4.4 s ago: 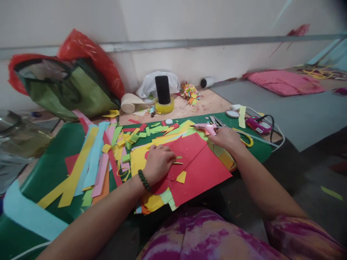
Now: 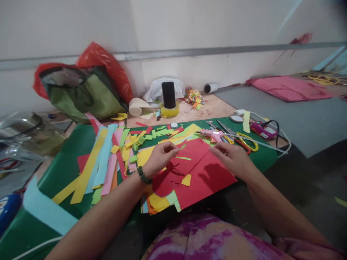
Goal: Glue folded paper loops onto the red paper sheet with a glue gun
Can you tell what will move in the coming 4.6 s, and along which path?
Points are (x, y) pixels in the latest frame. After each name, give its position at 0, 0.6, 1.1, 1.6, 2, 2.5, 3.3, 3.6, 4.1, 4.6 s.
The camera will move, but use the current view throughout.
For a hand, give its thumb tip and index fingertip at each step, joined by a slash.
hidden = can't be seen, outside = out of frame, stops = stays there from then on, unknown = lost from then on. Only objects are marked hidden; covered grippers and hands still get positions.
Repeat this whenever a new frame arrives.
folded green paper loop: (182, 148) (187, 155) (188, 162) (189, 163) (189, 164) (189, 165) (190, 166) (165, 138) (147, 138) hidden
red paper circle: (163, 185) (163, 185) (163, 185) (163, 185) (163, 185) (163, 185) (163, 185) (163, 185) (163, 185) (169, 190)
left hand: (181, 150)/(176, 153) (188, 155)/(185, 154) (191, 160)/(188, 161) (191, 162)/(189, 165) (190, 163)/(189, 166) (191, 164)/(190, 167) (190, 164)/(190, 169) (165, 141)/(166, 144) (147, 140)/(149, 137) (169, 201)/(168, 175)
right hand: (207, 148)/(213, 154) (195, 155)/(197, 153) (196, 156)/(198, 152) (196, 156)/(197, 155) (195, 157)/(197, 154) (195, 157)/(199, 154) (198, 156)/(198, 152) (202, 162)/(201, 158) (200, 170)/(198, 172) (195, 178)/(192, 170)

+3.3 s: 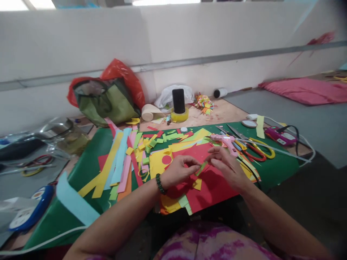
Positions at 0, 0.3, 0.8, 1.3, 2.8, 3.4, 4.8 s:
folded green paper loop: (201, 169) (177, 141) (159, 140) hidden hidden hidden hidden
red paper circle: (176, 190) (176, 190) (176, 190) (179, 189) (191, 168) (183, 166) hidden
left hand: (201, 167)/(201, 172) (177, 143)/(178, 146) (159, 142)/(160, 139) (180, 202)/(179, 177) (197, 185)/(194, 146) (176, 170)/(183, 168) unknown
right hand: (209, 159)/(209, 155) (213, 165)/(213, 162) (212, 174)/(210, 176) (206, 182)/(203, 174) (194, 168)/(189, 157) (187, 158)/(186, 152) outside

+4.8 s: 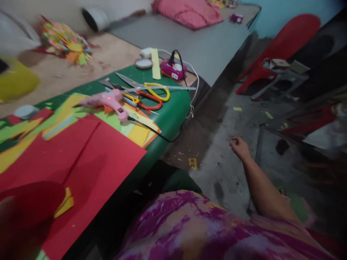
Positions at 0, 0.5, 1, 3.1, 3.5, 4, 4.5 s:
pink glue gun: (108, 100) (108, 100) (108, 100) (101, 72) (48, 126) (57, 136) (44, 167)
red paper circle: hidden hidden (60, 189) (66, 175) stops

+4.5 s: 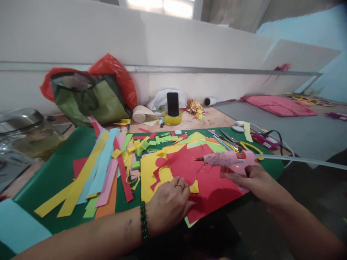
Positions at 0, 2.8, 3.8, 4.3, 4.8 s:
pink glue gun: (232, 161) (216, 171) (217, 128) (212, 132) (210, 126)
left hand: (194, 204)/(185, 193) (193, 202)/(190, 184) (192, 202)/(188, 188) (193, 202)/(186, 192) (192, 202)/(186, 192)
right hand: (220, 172)/(218, 173) (209, 181)/(207, 182) (209, 127)/(213, 135) (213, 136)/(217, 141) (213, 132)/(213, 138)

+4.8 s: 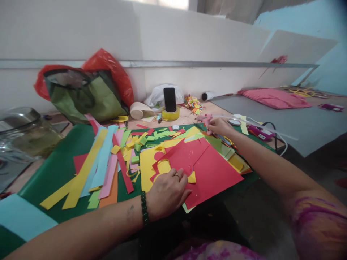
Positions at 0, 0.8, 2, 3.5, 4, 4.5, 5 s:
folded green paper loop: hidden hidden (150, 140) (201, 154) (193, 167) stops
left hand: (190, 191)/(184, 183) (197, 197)/(185, 184) (193, 194)/(186, 179) (143, 139)/(149, 132) (185, 178)/(187, 178) (184, 178)/(185, 180) (185, 176)/(190, 175)

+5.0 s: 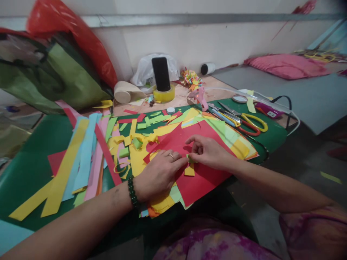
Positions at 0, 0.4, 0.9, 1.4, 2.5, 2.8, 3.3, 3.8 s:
left hand: (182, 168)/(189, 165) (182, 167)/(190, 164) (183, 167)/(188, 165) (182, 166)/(188, 166) (173, 166)/(181, 166) (175, 166)/(181, 167) (177, 168)/(180, 172) (177, 169)/(180, 172)
right hand: (191, 156)/(186, 147) (192, 154)/(187, 145) (193, 155)/(186, 147) (192, 156)/(185, 146) (196, 152)/(187, 161) stops

